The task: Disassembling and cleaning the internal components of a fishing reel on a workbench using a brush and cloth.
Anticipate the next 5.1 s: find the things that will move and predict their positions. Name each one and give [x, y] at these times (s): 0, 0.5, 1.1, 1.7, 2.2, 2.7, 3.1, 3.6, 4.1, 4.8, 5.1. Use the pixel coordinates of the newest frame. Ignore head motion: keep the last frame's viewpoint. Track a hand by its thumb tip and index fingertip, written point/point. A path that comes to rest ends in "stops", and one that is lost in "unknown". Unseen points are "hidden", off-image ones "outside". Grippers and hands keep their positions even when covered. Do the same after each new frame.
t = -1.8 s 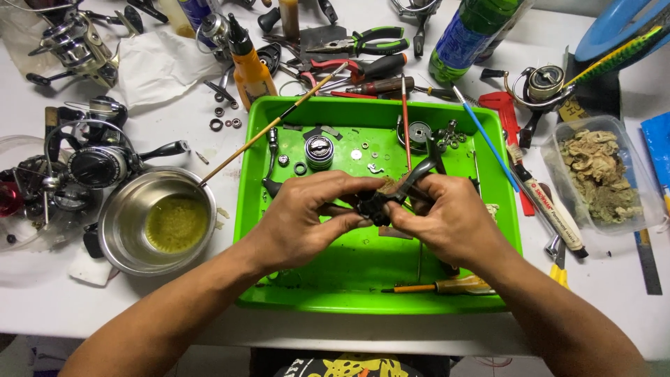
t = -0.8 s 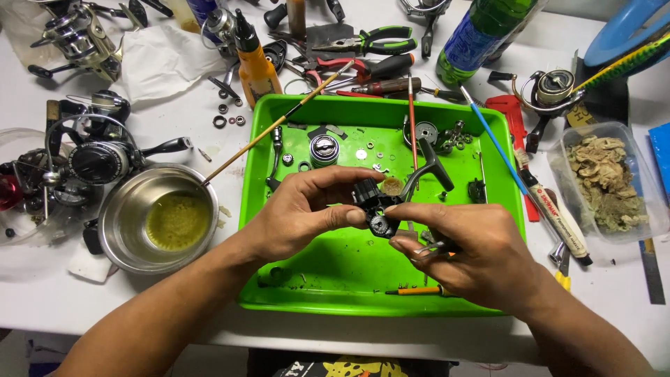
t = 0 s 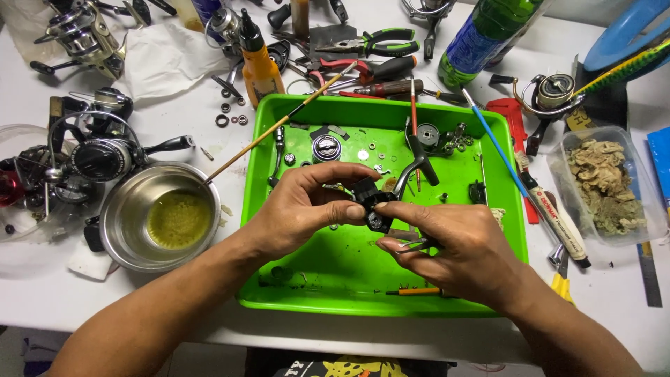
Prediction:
black fishing reel body: [377, 203] [358, 163] [355, 175] [352, 171] [339, 163] [343, 171] [360, 189] [359, 192] stops
red-handled paintbrush: [415, 128] [415, 128] [415, 128] [415, 128] [415, 128] [439, 118] [544, 169] [497, 211] [477, 233] [505, 191] [493, 219]
metal tweezers: [415, 245] [431, 241] [378, 251] stops
crumpled stained cloth: [497, 218] [497, 218] [497, 218] [487, 245] [475, 243] stops
left hand: [362, 216]/[374, 176] [340, 183]/[341, 144] [347, 200]/[345, 145] [340, 193]/[343, 155] [317, 168]/[325, 144] [321, 176]/[332, 146] [335, 196]/[346, 168] [337, 200]/[353, 174] stops
right hand: [383, 249]/[381, 211] [427, 217]/[427, 210] [463, 243]/[470, 205] [494, 240]/[498, 236] [433, 126]/[417, 102] [443, 90]/[444, 89] [469, 181]/[468, 174] [412, 203]/[410, 192] [393, 212]/[402, 203] [416, 199]/[412, 191] [407, 209]/[400, 201]

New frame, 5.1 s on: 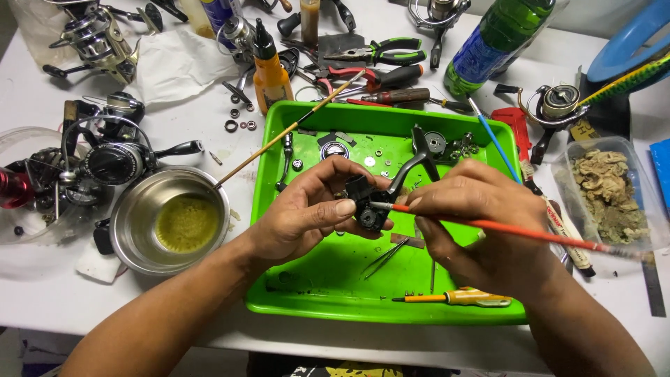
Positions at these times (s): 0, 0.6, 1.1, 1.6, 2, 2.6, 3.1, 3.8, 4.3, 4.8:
red-handled paintbrush: [511, 229] [498, 252] [491, 248] [510, 206] [513, 240] [502, 255] [518, 197] [509, 248] [503, 262] [505, 255]
left hand: [350, 209]/[368, 182] [357, 217]/[363, 183] [361, 220]/[366, 187] [353, 218]/[369, 187] [343, 207]/[357, 176] [348, 212]/[357, 179] [349, 217]/[366, 182] [352, 220]/[365, 185] [350, 216]/[363, 182] [349, 210]/[369, 183]
right hand: [419, 217]/[413, 209] [405, 224]/[414, 215] [401, 221]/[412, 215] [423, 211]/[420, 199] [426, 215]/[423, 211] [413, 220]/[416, 212] [438, 203]/[430, 192] [415, 222]/[415, 213] stops

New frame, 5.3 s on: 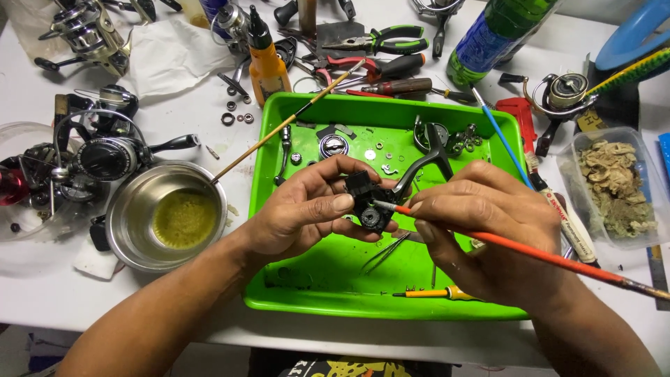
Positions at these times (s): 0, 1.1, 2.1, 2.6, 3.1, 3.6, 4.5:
black fishing reel body: [373, 201] [374, 203] [373, 199] [368, 188] stops
red-handled paintbrush: [518, 248] [536, 236] [570, 233] [588, 215] [596, 206] [536, 244] [547, 242]
left hand: [349, 203]/[370, 179] [352, 208]/[373, 183] [348, 205]/[371, 177] [343, 186]/[366, 164] [342, 187]/[363, 164] [339, 194]/[356, 170] [342, 190]/[356, 170]
right hand: [416, 217]/[417, 212] [443, 212]/[441, 211] [515, 223]/[507, 209] [552, 192]/[557, 197] [579, 201]/[578, 191] [442, 226]/[427, 215] [460, 221]/[450, 210]

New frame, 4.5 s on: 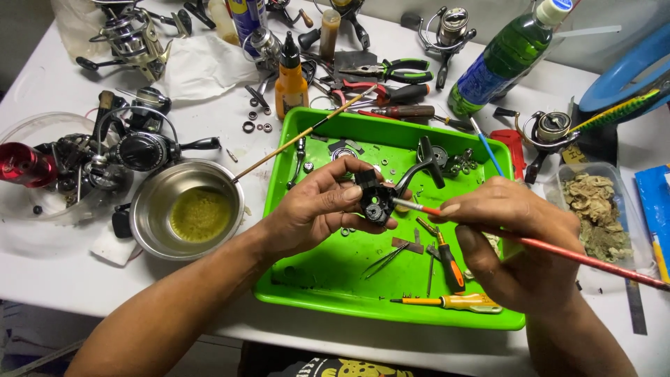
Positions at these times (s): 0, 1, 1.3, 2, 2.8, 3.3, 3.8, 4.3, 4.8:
black fishing reel body: [377, 197] [380, 200] [378, 200] [373, 194] [376, 197] [383, 210] [387, 217] stops
red-handled paintbrush: [532, 242] [556, 221] [552, 219] [473, 186] [483, 177] [535, 253] [511, 292] [495, 297] [487, 300]
left hand: [357, 193]/[369, 179] [383, 227]/[383, 196] [384, 227]/[381, 195] [382, 219]/[374, 183] [384, 223]/[378, 188] [391, 240]/[390, 196] [393, 244]/[393, 206] stops
right hand: [460, 223]/[452, 213] [522, 214]/[517, 199] [513, 212]/[511, 199] [437, 200]/[433, 192] [447, 191]/[443, 188] [518, 253]/[511, 241] [447, 262]/[449, 250] [425, 254]/[427, 243] [425, 256]/[425, 246]

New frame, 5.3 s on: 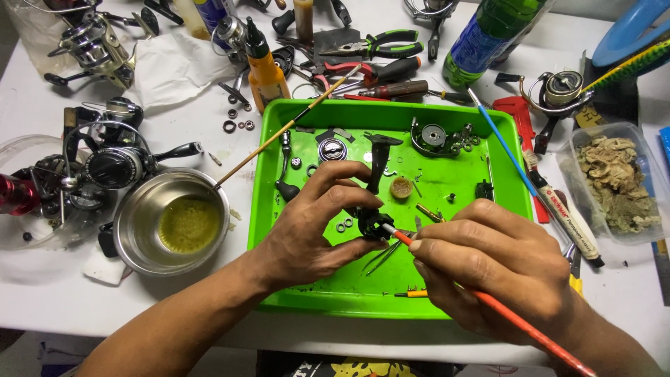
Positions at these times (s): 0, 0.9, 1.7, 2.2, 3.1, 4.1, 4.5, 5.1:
red-handled paintbrush: [490, 302] [506, 295] [512, 168] [512, 174] [474, 307] [484, 299] stops
right hand: [418, 258]/[415, 247] [419, 252]/[414, 241] [460, 182]/[451, 187] [450, 187]/[444, 191] [407, 260]/[406, 250] [409, 253]/[413, 244] [410, 248]/[414, 239] [407, 248]/[412, 243]

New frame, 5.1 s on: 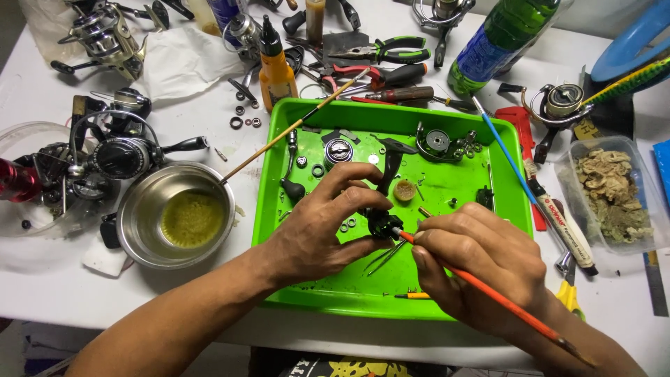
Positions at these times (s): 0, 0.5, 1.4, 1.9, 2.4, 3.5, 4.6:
black fishing reel body: [383, 216] [383, 215] [381, 212] [378, 199] [361, 191] [368, 206] [372, 203]
red-handled paintbrush: [495, 297] [494, 303] [537, 290] [568, 224] [516, 278] [506, 271] [546, 247]
left hand: [387, 243]/[388, 204] [388, 244]/[389, 205] [388, 245]/[386, 201] [384, 234]/[385, 191] [340, 187]/[358, 169] [344, 197]/[366, 185] [347, 210]/[373, 182]
right hand: [418, 246]/[422, 242] [415, 251]/[417, 241] [475, 266]/[459, 252] [587, 233]/[573, 215] [441, 237]/[438, 227] [431, 241]/[424, 231] [508, 236]/[505, 223]

